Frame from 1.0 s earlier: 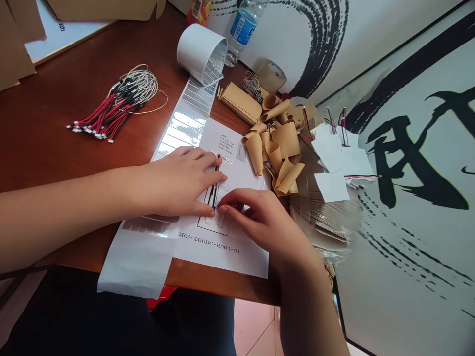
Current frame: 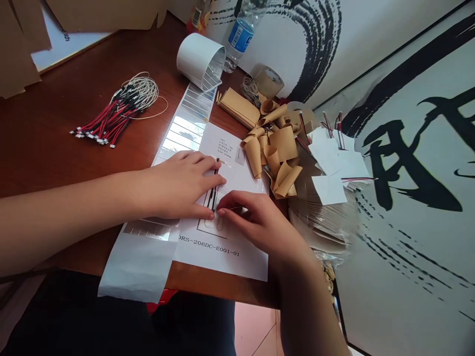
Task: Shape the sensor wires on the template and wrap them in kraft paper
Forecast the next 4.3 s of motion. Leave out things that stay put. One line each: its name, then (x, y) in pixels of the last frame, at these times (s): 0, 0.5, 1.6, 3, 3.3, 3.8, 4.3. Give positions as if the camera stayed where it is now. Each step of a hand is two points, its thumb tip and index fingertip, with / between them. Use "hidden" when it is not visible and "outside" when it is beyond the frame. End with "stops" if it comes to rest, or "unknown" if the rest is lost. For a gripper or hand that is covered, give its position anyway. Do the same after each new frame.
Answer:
right hand: (219, 210)/(219, 217) (223, 210)/(219, 217) (249, 183)/(251, 197) (230, 189)/(224, 188) (233, 187)/(225, 189) (232, 190)/(227, 195) (234, 202)/(227, 207)

